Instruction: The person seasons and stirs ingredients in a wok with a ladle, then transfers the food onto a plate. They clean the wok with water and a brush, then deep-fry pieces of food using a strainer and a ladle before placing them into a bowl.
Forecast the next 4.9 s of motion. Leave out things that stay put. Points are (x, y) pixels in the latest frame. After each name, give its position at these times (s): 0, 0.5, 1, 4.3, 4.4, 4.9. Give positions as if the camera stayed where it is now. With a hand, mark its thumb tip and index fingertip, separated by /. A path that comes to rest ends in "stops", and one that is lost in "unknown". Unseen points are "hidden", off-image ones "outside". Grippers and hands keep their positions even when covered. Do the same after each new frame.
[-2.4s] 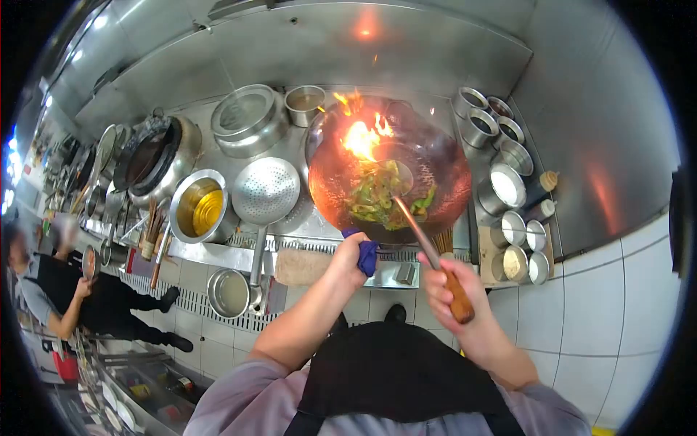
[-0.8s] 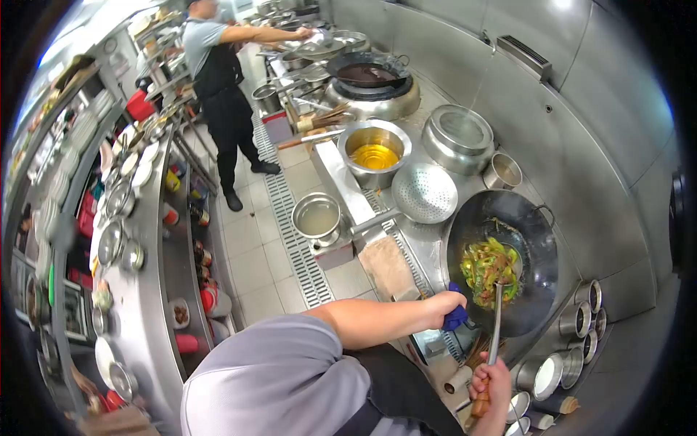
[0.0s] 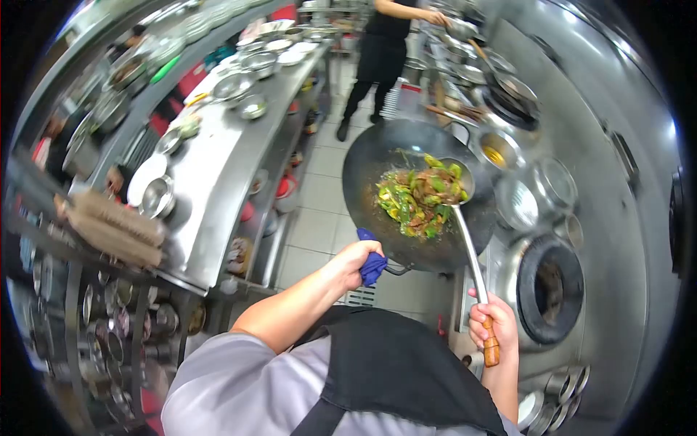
large black wok: (418, 196) (275, 175) (268, 172) (368, 202) (362, 200) (302, 181)
metal ladle with wooden handle: (470, 253) (322, 198) (311, 201) hidden (418, 237) (353, 200)
blue cloth: (371, 264) (262, 252) (252, 246) (343, 269) (338, 266) (286, 250)
stir-fried green peppers and meat: (419, 198) (272, 176) (267, 175) (366, 206) (360, 203) (299, 182)
left hand: (380, 252)/(379, 254) (265, 234)/(265, 239) (256, 232)/(255, 235) (349, 254)/(345, 258) (343, 250)/(341, 256) (291, 233)/(290, 237)
right hand: (483, 305)/(473, 292) (356, 233)/(339, 229) (345, 236)/(329, 232) unknown

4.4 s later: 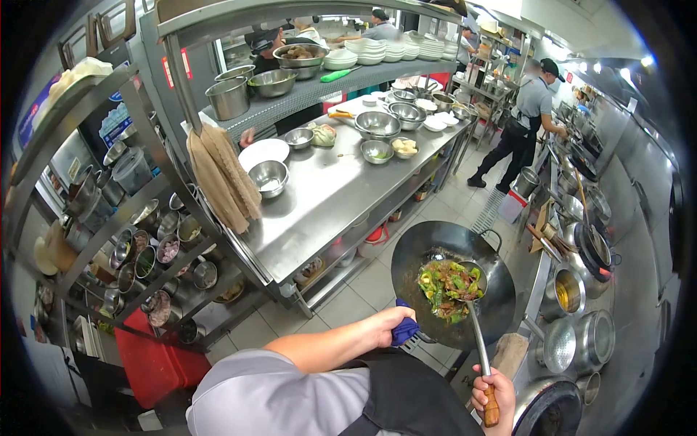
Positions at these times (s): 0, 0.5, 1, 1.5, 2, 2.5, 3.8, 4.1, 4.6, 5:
large black wok: (453, 286) (415, 246) (386, 219) (376, 218) (384, 218) (379, 217) (426, 282) (398, 291) (376, 242) (366, 230)
metal ladle with wooden handle: (479, 336) (449, 283) (413, 232) (371, 169) (366, 179) (370, 174) (423, 305) (422, 314) (375, 228) (327, 200)
blue cloth: (404, 328) (371, 293) (342, 265) (330, 260) (329, 261) (326, 258) (384, 307) (354, 322) (329, 291) (323, 282)
stir-fried green peppers and meat: (450, 288) (413, 245) (381, 212) (374, 219) (368, 225) (364, 221) (407, 268) (396, 282) (373, 239) (362, 224)
left hand: (415, 318)/(411, 321) (383, 282)/(381, 285) (354, 254)/(351, 257) (342, 252)/(340, 253) (341, 253)/(339, 256) (339, 249)/(337, 253) (392, 302)/(390, 302) (365, 314)/(361, 315) (341, 281)/(339, 283) (335, 271)/(334, 273)
right hand: (488, 375)/(477, 367) (467, 326)/(454, 319) (430, 266)/(416, 261) (386, 185)/(378, 188) (367, 202)/(375, 202) (372, 206)/(380, 201) (425, 327)/(420, 326) (432, 345)/(422, 340) (401, 270)/(384, 259) (333, 232)/(333, 230)

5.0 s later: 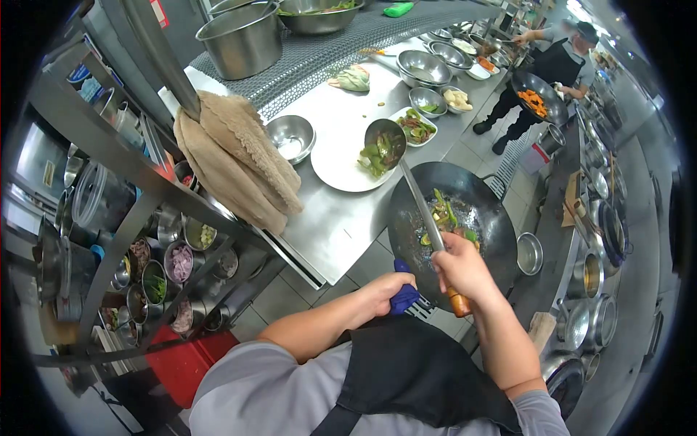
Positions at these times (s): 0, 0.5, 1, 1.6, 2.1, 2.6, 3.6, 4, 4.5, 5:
large black wok: (452, 231) (449, 225) (452, 220) (459, 216) (466, 233) (464, 215) (454, 223) (451, 226) (450, 221) (454, 212)
metal ladle with wooden handle: (420, 205) (416, 203) (414, 202) (517, 265) (474, 274) (517, 296) (477, 229) (419, 200) (432, 194) (517, 273)
blue cloth: (403, 295) (401, 285) (404, 280) (413, 279) (422, 280) (420, 281) (407, 273) (402, 282) (401, 277) (406, 274)
stir-fried green peppers and meat: (446, 222) (446, 223) (450, 218) (456, 208) (452, 235) (455, 218) (447, 218) (447, 216) (443, 212) (449, 206)
left hand: (416, 281)/(415, 283) (413, 274)/(412, 276) (416, 267)/(415, 270) (424, 266)/(423, 266) (432, 267)/(430, 270) (430, 267)/(429, 268) (418, 260)/(417, 263) (415, 268)/(416, 270) (413, 264)/(412, 267) (417, 260)/(417, 258)
right hand: (437, 256)/(429, 246) (429, 265)/(438, 239) (431, 264)/(439, 233) (514, 311)/(510, 299) (490, 321)/(479, 311) (528, 339)/(521, 335) (503, 293)/(489, 276) (436, 258)/(441, 230) (449, 257)/(451, 233) (515, 320)/(512, 309)

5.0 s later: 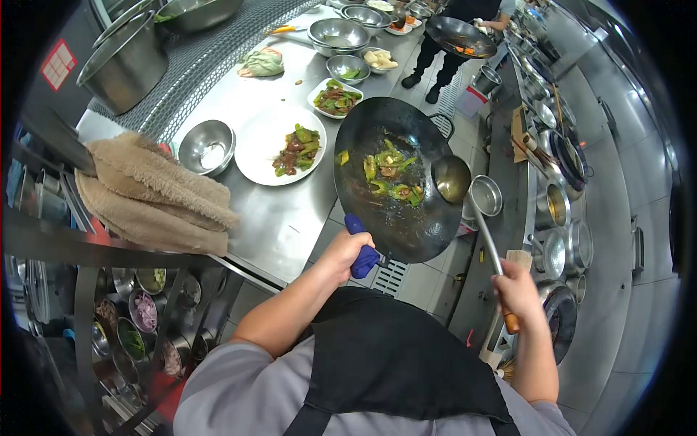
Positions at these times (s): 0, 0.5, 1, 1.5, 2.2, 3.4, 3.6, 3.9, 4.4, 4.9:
large black wok: (399, 180) (414, 190) (407, 182) (399, 183) (400, 166) (409, 172) (406, 173) (398, 176) (400, 186) (390, 183)
metal ladle with wooden handle: (482, 229) (448, 226) (427, 148) (379, 113) (471, 188) (446, 214) (447, 209) (450, 198) (355, 180) (359, 178)
blue cloth: (364, 257) (372, 252) (370, 245) (365, 247) (363, 235) (368, 238) (364, 237) (360, 240) (364, 252) (357, 250)
stir-fried green peppers and meat: (392, 175) (383, 178) (394, 169) (382, 175) (386, 152) (385, 167) (376, 169) (374, 178) (379, 186) (365, 186)
left hand: (372, 241)/(371, 238) (382, 234)/(378, 238) (380, 228)/(377, 232) (376, 230)/(373, 233) (374, 216)/(371, 219) (378, 220)/(375, 224) (373, 221)/(371, 224) (370, 224)/(367, 228) (371, 233)/(373, 236) (367, 233)/(366, 236)
right hand: (492, 278)/(486, 266) (479, 271)/(465, 264) (453, 194)/(439, 184) (399, 161)/(401, 137) (488, 236)/(480, 223) (461, 263)/(455, 250) (475, 263)/(464, 252) (485, 268)/(471, 251) (396, 253)/(395, 218) (394, 245)/(394, 214)

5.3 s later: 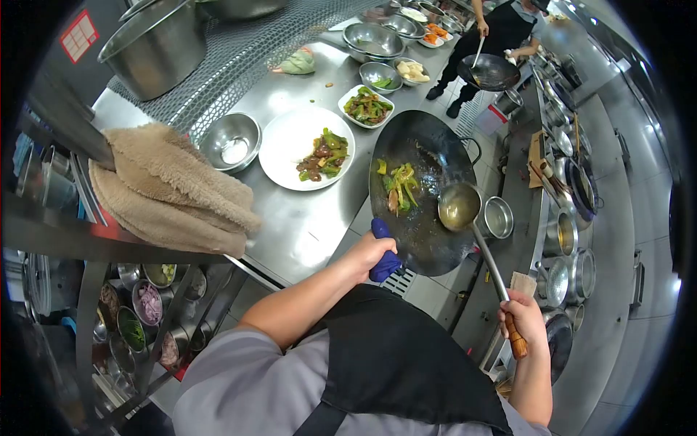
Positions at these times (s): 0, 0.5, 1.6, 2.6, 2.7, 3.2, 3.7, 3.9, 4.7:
large black wok: (423, 193) (435, 211) (424, 197) (429, 202) (428, 199) (428, 200) (427, 194) (426, 187) (415, 208)
metal ladle with wooden handle: (488, 259) (451, 251) (423, 130) (463, 222) (467, 212) (406, 133) (453, 136) (486, 191) (435, 226)
blue cloth: (384, 263) (396, 261) (383, 257) (392, 244) (390, 239) (385, 247) (381, 245) (379, 240) (371, 252)
stir-fried green peppers and meat: (400, 186) (403, 186) (409, 189) (421, 160) (422, 150) (323, 156) stops
left hand: (396, 245)/(394, 246) (407, 246)/(405, 247) (394, 239)/(391, 243) (401, 231)/(403, 230) (401, 226)/(403, 226) (396, 231)/(397, 234) (391, 229)/(394, 232) (392, 223)/(393, 227) (385, 239)/(383, 241)
right hand: (502, 303)/(494, 293) (485, 300)/(467, 291) (440, 180)/(439, 162) (489, 261)/(470, 256) (497, 250)/(476, 244) (421, 178)/(416, 170) (473, 188)/(464, 177) (507, 248)/(498, 236) (481, 300)/(460, 281)

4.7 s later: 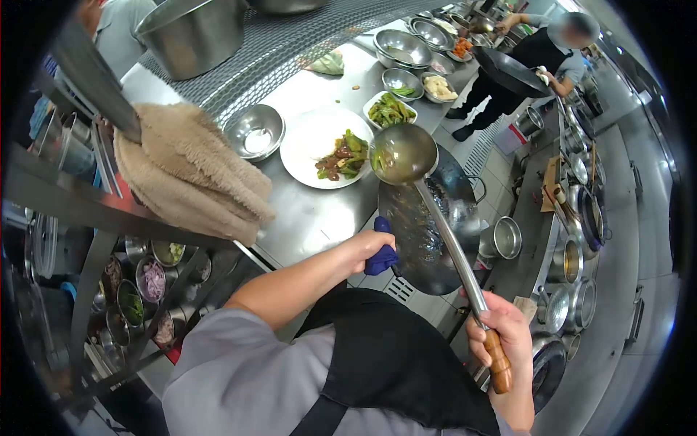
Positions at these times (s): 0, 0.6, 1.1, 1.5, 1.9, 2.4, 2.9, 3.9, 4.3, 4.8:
large black wok: (428, 218) (422, 219) (452, 227) (533, 295) (545, 361) (542, 379) stops
metal ladle with wooden handle: (446, 237) (415, 196) (487, 220) (512, 355) (509, 408) (564, 409) (576, 353) (594, 340) (592, 315) (589, 364)
blue cloth: (380, 256) (368, 277) (401, 281) (497, 322) (534, 361) (534, 374) (526, 321) (527, 315) stops
left hand: (395, 245)/(394, 247) (381, 262)/(382, 261) (418, 266)/(417, 269) (512, 317)/(510, 316) (541, 362)/(539, 362) (541, 375)/(537, 376) (523, 323)/(524, 321) (530, 309)/(526, 301) (484, 319)/(482, 317) (462, 359)/(460, 360)
right hand: (483, 314)/(464, 293) (435, 273)/(439, 243) (498, 311)/(486, 293) (463, 387)/(462, 395) (470, 419)/(466, 424) (530, 418)/(535, 418) (570, 362)/(569, 363) (582, 351)/(581, 351) (589, 324)/(586, 323) (583, 384)/(583, 375)

